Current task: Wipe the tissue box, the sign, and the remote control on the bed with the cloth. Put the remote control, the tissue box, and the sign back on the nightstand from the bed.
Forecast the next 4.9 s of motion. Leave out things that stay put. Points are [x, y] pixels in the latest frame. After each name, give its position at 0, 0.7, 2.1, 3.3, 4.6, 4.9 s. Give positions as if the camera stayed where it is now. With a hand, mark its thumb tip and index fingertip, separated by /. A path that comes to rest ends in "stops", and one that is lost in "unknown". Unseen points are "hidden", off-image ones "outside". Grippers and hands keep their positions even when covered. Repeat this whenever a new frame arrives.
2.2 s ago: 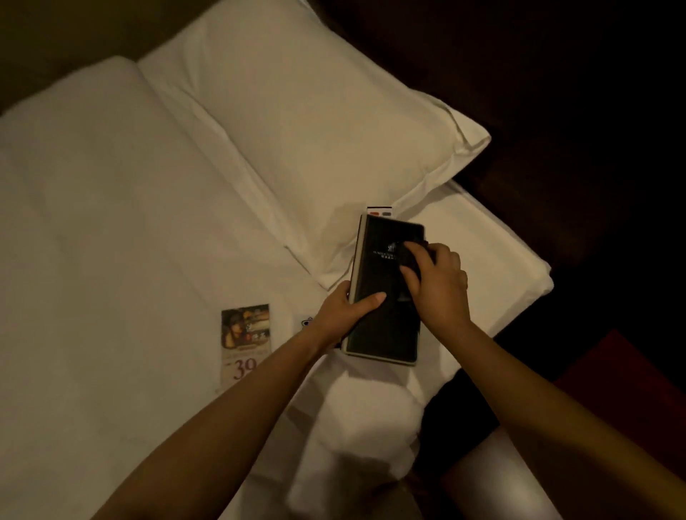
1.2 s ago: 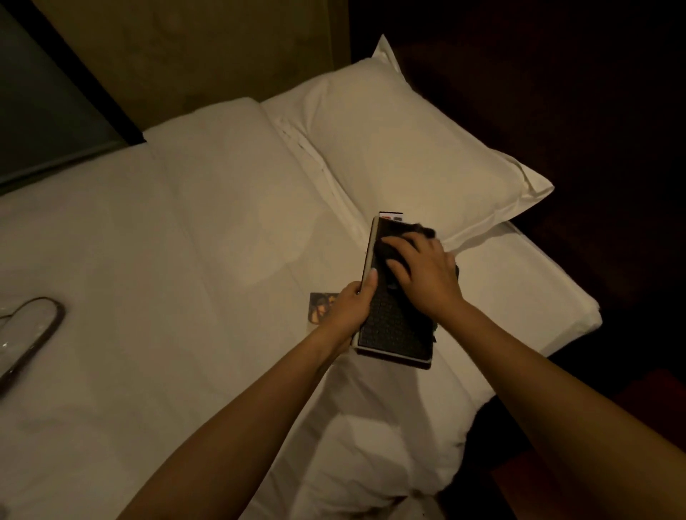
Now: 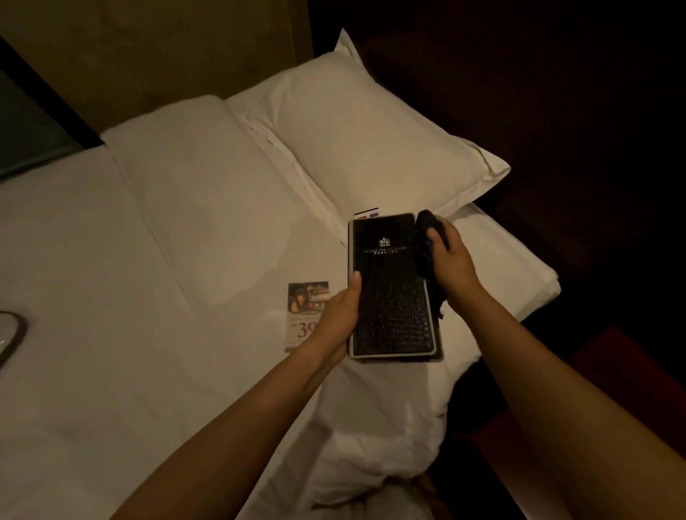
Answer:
black leather remote control holder: [390, 285] [466, 311] [611, 369] [624, 378] [599, 385] [599, 385]
dark cleaning cloth: [430, 247] [488, 391] [607, 507] [608, 506] hidden hidden
left hand: [361, 273]/[386, 289] [458, 301]/[452, 311] [617, 362]/[589, 356] [621, 377]/[594, 345] [396, 316]/[390, 303] [377, 302]/[369, 294]
right hand: [430, 231]/[429, 216] [512, 361]/[520, 342] [581, 497]/[602, 490] [588, 492]/[608, 488] [446, 320]/[450, 318] [417, 305]/[422, 302]

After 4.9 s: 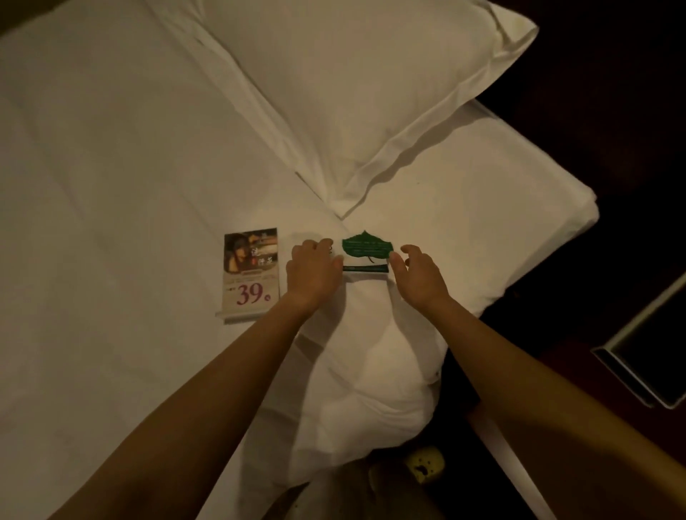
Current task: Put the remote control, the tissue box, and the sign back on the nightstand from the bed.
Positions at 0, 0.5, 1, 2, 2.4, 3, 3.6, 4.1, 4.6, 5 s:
white sign with green leaf: [356, 255] [348, 253] [367, 248] outside outside outside outside outside stops
left hand: [335, 252]/[328, 241] [318, 243]/[303, 239] [335, 234]/[322, 221] outside outside outside outside outside [574, 323]/[564, 307] [375, 272]/[372, 252]
right hand: [391, 252]/[402, 247] [376, 251]/[387, 248] [399, 246]/[407, 245] outside outside outside outside outside [633, 351]/[646, 336] [409, 277]/[422, 278]

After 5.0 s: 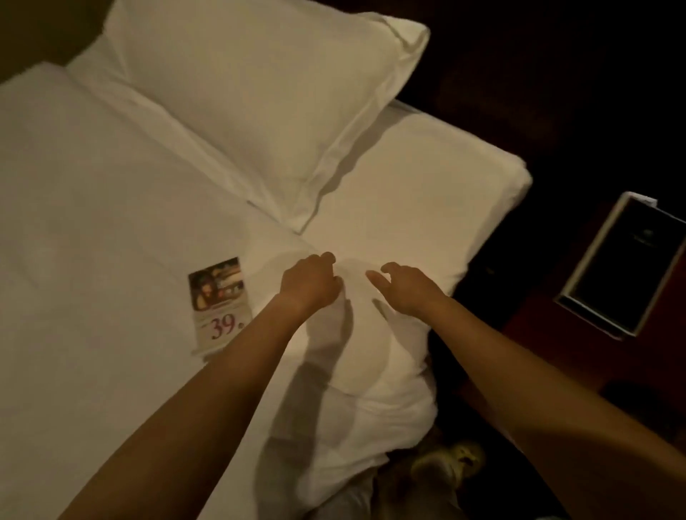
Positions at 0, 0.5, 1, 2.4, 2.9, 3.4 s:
acrylic advertising sign marked 39: [220, 307] [225, 306] [232, 295] [648, 326] outside outside
left hand: [337, 275]/[331, 257] [211, 313]/[198, 307] [224, 296]/[204, 299] [678, 330]/[616, 295] outside outside
right hand: [367, 271]/[383, 270] [243, 295]/[255, 294] [223, 281]/[243, 289] outside outside outside

